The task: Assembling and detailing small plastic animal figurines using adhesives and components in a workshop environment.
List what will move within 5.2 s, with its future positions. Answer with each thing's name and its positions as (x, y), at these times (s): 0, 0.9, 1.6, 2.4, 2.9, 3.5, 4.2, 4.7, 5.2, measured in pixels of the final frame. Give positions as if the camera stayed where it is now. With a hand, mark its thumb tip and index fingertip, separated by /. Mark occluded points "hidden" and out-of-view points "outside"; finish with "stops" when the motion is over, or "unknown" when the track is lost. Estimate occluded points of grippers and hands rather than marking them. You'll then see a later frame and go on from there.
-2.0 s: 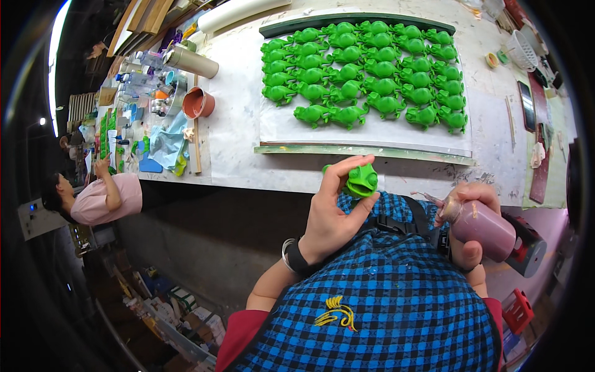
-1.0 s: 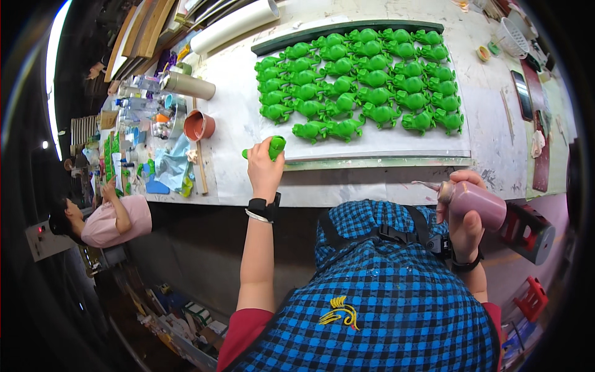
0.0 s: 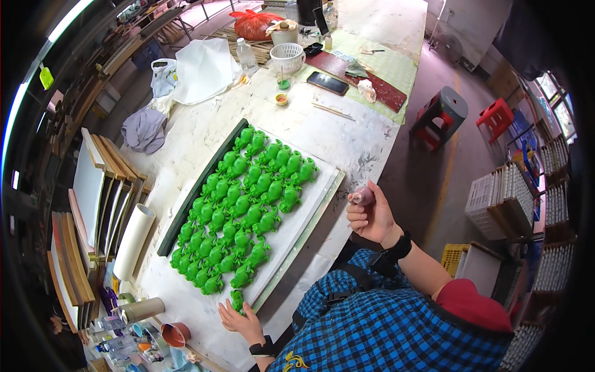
pink squeeze bottle: (363, 197) (343, 121) (339, 124) stops
long dark red board: (358, 80) (358, 80) (358, 80) (358, 80) (358, 80) (353, 88) (368, 69) (365, 60) (389, 43)
left hand: (245, 304)/(226, 301) (260, 294)/(259, 298) (269, 290)/(263, 305) (268, 282)/(267, 284) (263, 287)/(264, 290) (333, 226)/(323, 249) (413, 260)/(402, 273) (444, 283)/(437, 291) (459, 272)/(452, 280)
right hand: (372, 181)/(353, 198) (343, 118)/(331, 125) (349, 183)/(341, 183) (358, 176)/(347, 172) (398, 118)/(405, 99) (390, 107)/(389, 94) (400, 71)/(398, 70) (402, 69)/(404, 66) (453, 76)/(448, 74)

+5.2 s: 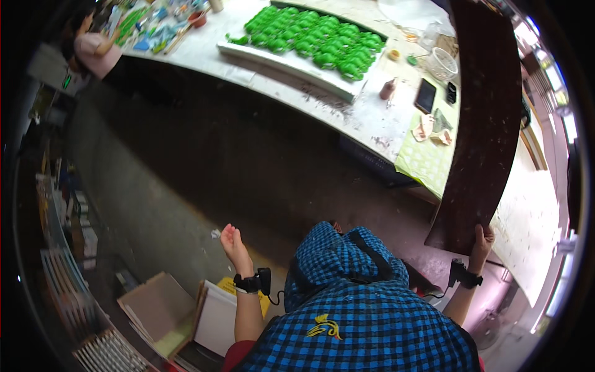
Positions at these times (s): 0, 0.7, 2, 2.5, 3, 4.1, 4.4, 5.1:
long dark red board: (483, 130) (375, 168) hidden hidden hidden hidden hidden hidden
small peach rag: (482, 159) (482, 159) (482, 159) (482, 159) (482, 159) (475, 162) (456, 148) (453, 95)
left hand: (235, 231)/(229, 225) (278, 306)/(277, 307) (266, 262)/(264, 264) (262, 163)/(257, 158) (351, 121)/(347, 115) (358, 110)/(355, 105) (361, 109)/(358, 105) (383, 106)/(383, 104)
right hand: (476, 223)/(476, 215) (371, 185)/(369, 192) (337, 201)/(334, 202) (437, 155)/(438, 152) (448, 131)/(454, 136) (480, 155)/(484, 157) (469, 137)/(468, 143) (481, 183)/(477, 182)

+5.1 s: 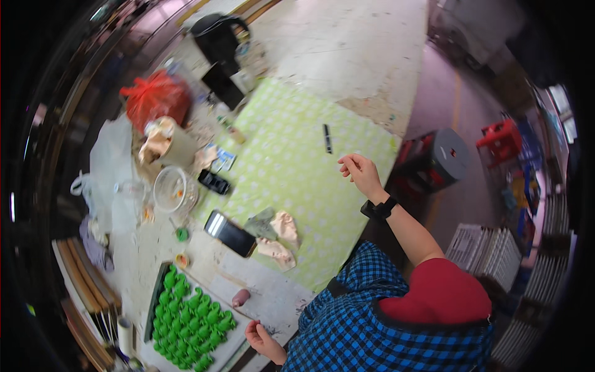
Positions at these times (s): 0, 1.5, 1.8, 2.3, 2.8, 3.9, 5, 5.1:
pink squeeze bottle: (241, 298) (241, 298) (241, 298) (241, 298) (241, 298) (241, 298) (279, 275) (291, 270)
grey and red stacked stool: (435, 160) (452, 154) (442, 160) (432, 168) (442, 158) hidden (354, 322) (354, 322)
left hand: (259, 325)/(255, 321) (398, 314)/(398, 315) (415, 309)/(416, 309) (408, 307)/(408, 308) (409, 294)/(413, 295) (369, 355)/(366, 354) outside outside
right hand: (348, 161)/(344, 164) (435, 173)/(430, 178) (449, 175)/(443, 182) (444, 191)/(435, 196) (445, 163)/(440, 168) (298, 303)/(296, 302) (279, 267)/(282, 260) (292, 257)/(297, 255)

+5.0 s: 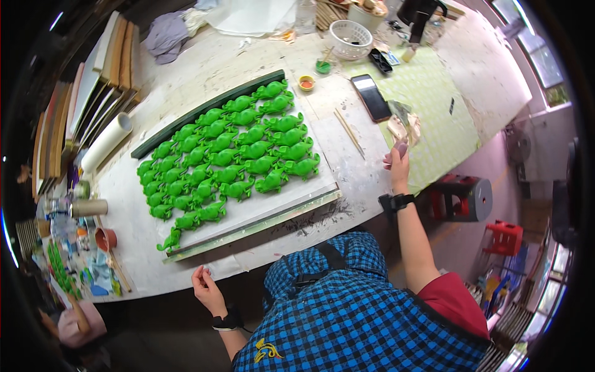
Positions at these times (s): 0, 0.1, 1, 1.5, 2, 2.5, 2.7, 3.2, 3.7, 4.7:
green plastic frog figurine: (170, 241) (170, 241) (174, 236) (179, 227) (168, 229) (227, 260) (228, 266) (295, 242) (330, 236) (233, 206)
pink squeeze bottle: (401, 149) (403, 155) (442, 170) (471, 224) (464, 219) (405, 191) (400, 176) (425, 149) (426, 132) (433, 128)
left hand: (204, 273)/(202, 267) (203, 268)/(200, 262) (178, 246)/(165, 237) (189, 240)/(174, 224) (176, 232)/(162, 229) (244, 275)/(226, 249) (249, 277)/(229, 252) (335, 244)/(301, 226) (367, 234)/(342, 223) (232, 220)/(223, 205)
right hand: (393, 148)/(391, 148) (402, 150)/(399, 155) (451, 171)/(443, 149) (481, 229)/(476, 210) (474, 225)/(465, 194) (419, 182)/(409, 181) (401, 164)/(388, 163) (413, 142)/(404, 140) (418, 128)/(413, 128) (374, 152)/(360, 158)

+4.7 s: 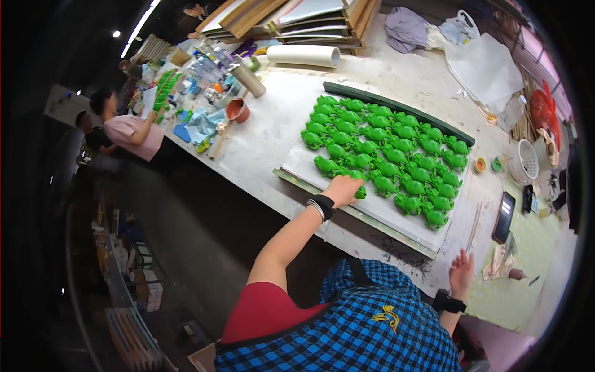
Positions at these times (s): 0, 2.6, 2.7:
green plastic frog figurine: (358, 192) (337, 212) (337, 212)
tray of green frogs: (381, 163) (444, 204) (485, 236)
left hand: (353, 199)/(358, 184) (267, 158)/(284, 181) (281, 170)/(289, 203)
right hand: (473, 254)/(462, 249) (516, 287)/(500, 293) (527, 306)/(513, 312)

